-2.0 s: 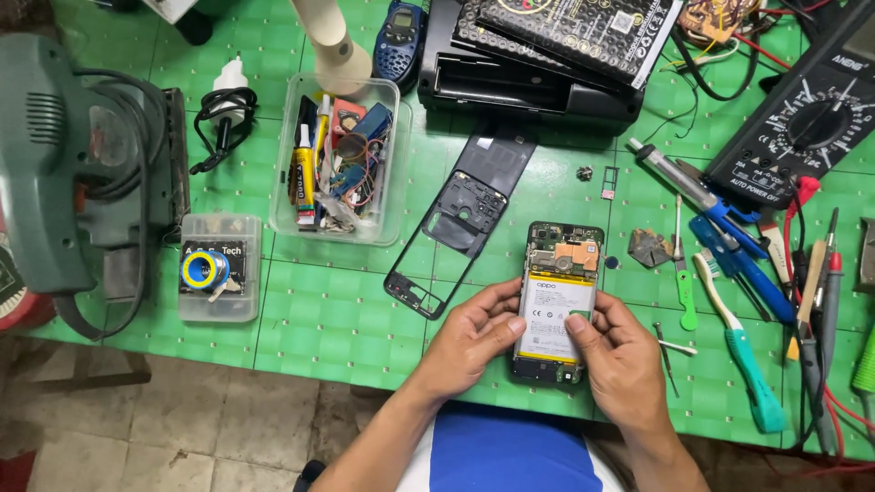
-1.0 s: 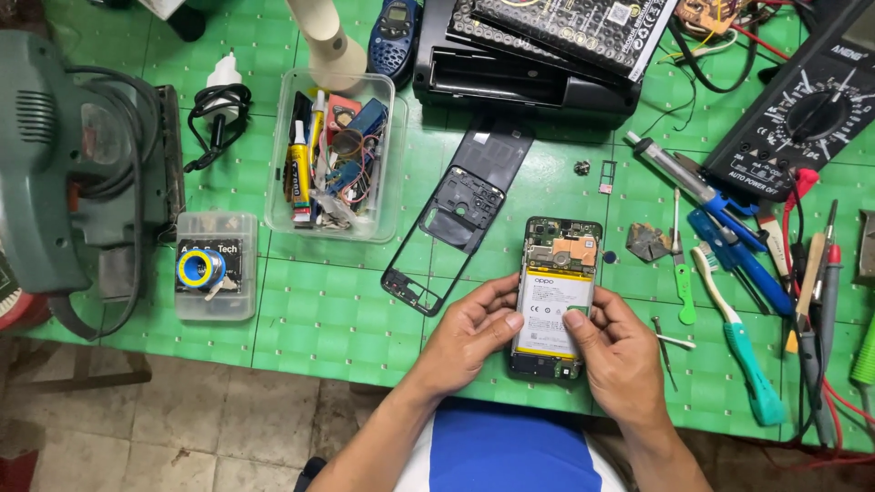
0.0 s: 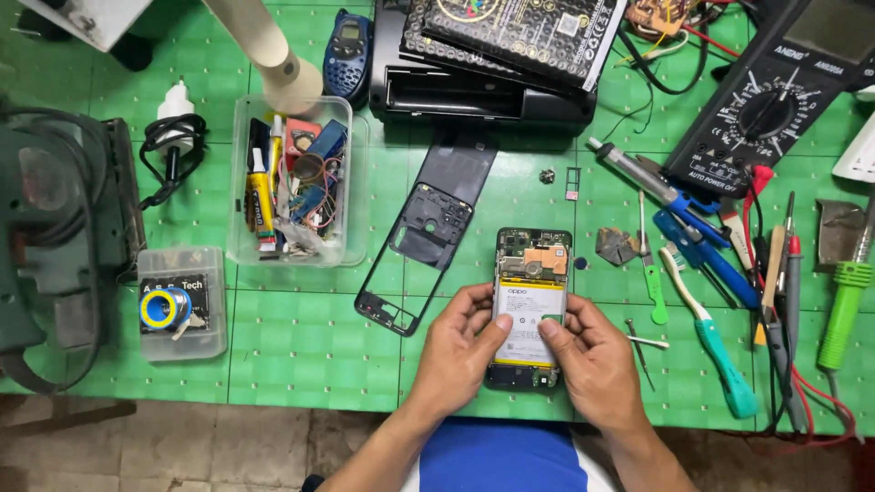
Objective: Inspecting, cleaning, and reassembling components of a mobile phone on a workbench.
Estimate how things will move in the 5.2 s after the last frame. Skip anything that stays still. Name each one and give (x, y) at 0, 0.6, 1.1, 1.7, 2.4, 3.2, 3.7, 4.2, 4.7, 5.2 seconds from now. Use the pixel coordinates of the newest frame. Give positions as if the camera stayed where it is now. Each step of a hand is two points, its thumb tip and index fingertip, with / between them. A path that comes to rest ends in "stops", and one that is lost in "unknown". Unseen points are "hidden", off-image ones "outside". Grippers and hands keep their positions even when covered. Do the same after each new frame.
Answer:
left hand: (510, 321)/(505, 291) (506, 308)/(503, 293) (509, 310)/(510, 292) (509, 310)/(511, 291) (502, 305)/(508, 282) (492, 301)/(496, 281) stops
right hand: (545, 327)/(544, 298) (546, 324)/(544, 299) (546, 323)/(540, 296) (549, 326)/(541, 298) (557, 315)/(543, 297) (546, 355)/(538, 291) (545, 365)/(547, 286) (547, 365)/(555, 285) (559, 361)/(552, 283) (546, 362)/(554, 280)

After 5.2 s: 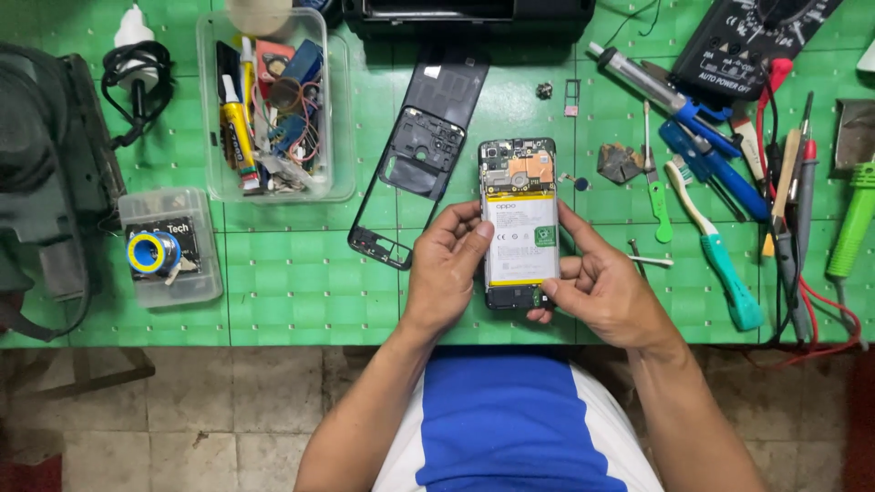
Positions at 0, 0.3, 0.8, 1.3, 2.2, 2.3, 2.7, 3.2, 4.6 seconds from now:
opened smartphone with exposed battery: (520, 224) (520, 225) (515, 224) (517, 227) (525, 234) (526, 233) (521, 239) (523, 241) (526, 235)
right hand: (544, 287)/(551, 203) (545, 292)/(552, 206) (551, 291)/(538, 218) (545, 293)/(537, 214) (550, 259)/(536, 227) (551, 256)/(535, 225) (552, 256)/(537, 217) (557, 258)/(544, 217) (554, 253)/(554, 209)

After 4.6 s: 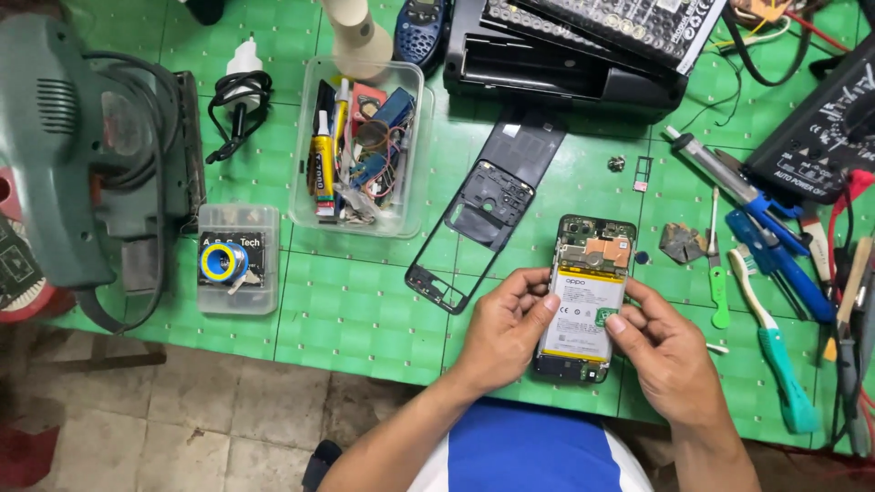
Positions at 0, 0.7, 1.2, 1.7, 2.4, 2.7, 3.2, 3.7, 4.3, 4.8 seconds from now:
opened smartphone with exposed battery: (585, 299) (572, 295) (569, 290) stops
left hand: (557, 301)/(561, 278) (552, 305)/(542, 262) (553, 292)/(547, 261) (550, 282)/(544, 256) (530, 305)/(532, 289) (527, 310)/(530, 294) (529, 310)/(533, 297) (528, 316)/(532, 301) (533, 321)/(540, 308) (535, 328)/(543, 319)
right hand: (613, 323)/(614, 277) (602, 312)/(618, 263) (602, 304)/(619, 258) (588, 307)/(609, 259) (661, 306)/(729, 232) (655, 307)/(713, 236) (660, 329)/(753, 238) (641, 350)/(736, 260) (734, 267)/(729, 238) (645, 267)/(656, 253)

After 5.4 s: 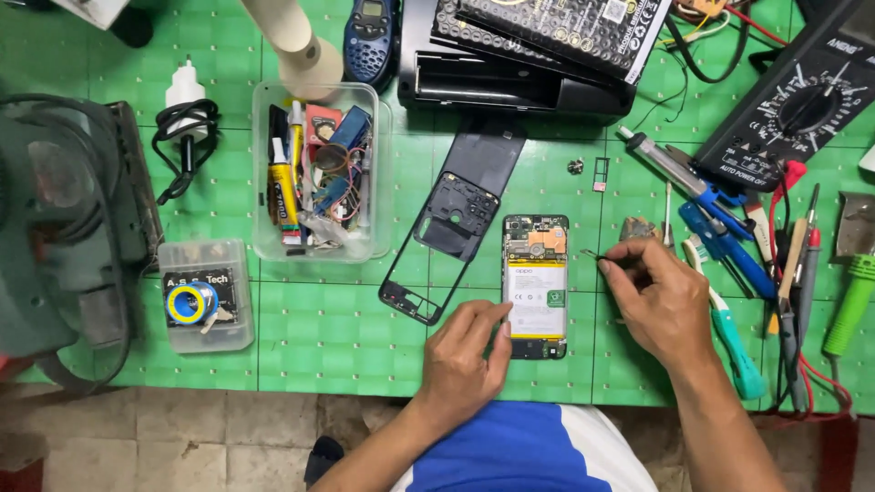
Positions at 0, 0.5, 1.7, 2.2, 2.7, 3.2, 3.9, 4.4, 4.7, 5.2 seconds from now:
small round dark blue fingerprint sensor: (600, 257) (584, 246) (535, 245) stops
left hand: (503, 326)/(507, 305) (510, 301)/(509, 272) (511, 277)/(508, 257) (512, 277)/(512, 256) (513, 278)/(511, 256) (514, 277)/(510, 257) (510, 279)/(511, 254) (514, 279)/(515, 254) stops
right hand: (607, 266)/(613, 258) (596, 245)/(590, 240) (544, 248)/(540, 239) (544, 251)/(540, 241) (545, 249)/(541, 238) (545, 250)/(541, 239) stops

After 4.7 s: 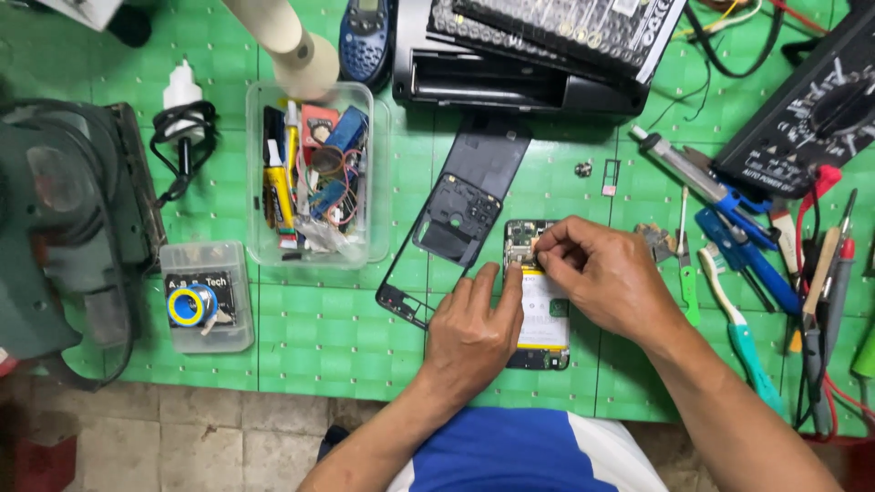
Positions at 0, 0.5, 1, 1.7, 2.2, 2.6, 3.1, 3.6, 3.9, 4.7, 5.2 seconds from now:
right hand: (545, 260)/(543, 254) (549, 257)/(543, 255) (573, 244)/(569, 235) (531, 255)/(535, 250) (530, 256)/(535, 255) (529, 256)/(535, 257) (528, 258)/(534, 255) (527, 260)/(535, 255) (527, 257)/(536, 257) (526, 258)/(534, 254) (565, 234)/(575, 234)

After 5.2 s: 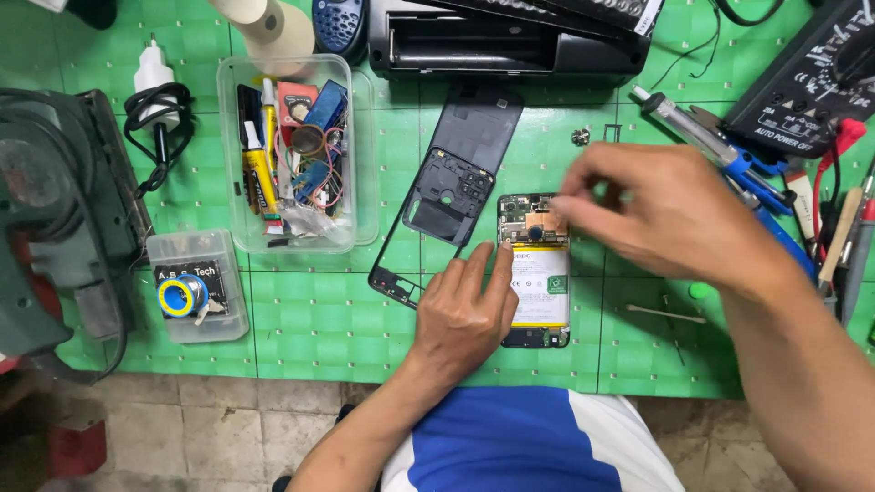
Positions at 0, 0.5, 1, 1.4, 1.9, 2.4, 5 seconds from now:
left hand: (504, 276)/(507, 247) (498, 275)/(513, 243) (498, 272)/(517, 242) (501, 267)/(515, 243) (508, 264)/(516, 245) (509, 263)/(519, 242) (478, 358)/(489, 343)
right hand: (558, 206)/(569, 206) (625, 339)/(627, 336) (611, 338)/(608, 334) (609, 334)/(607, 333) (610, 332)/(607, 328) (603, 327)/(600, 323) unknown

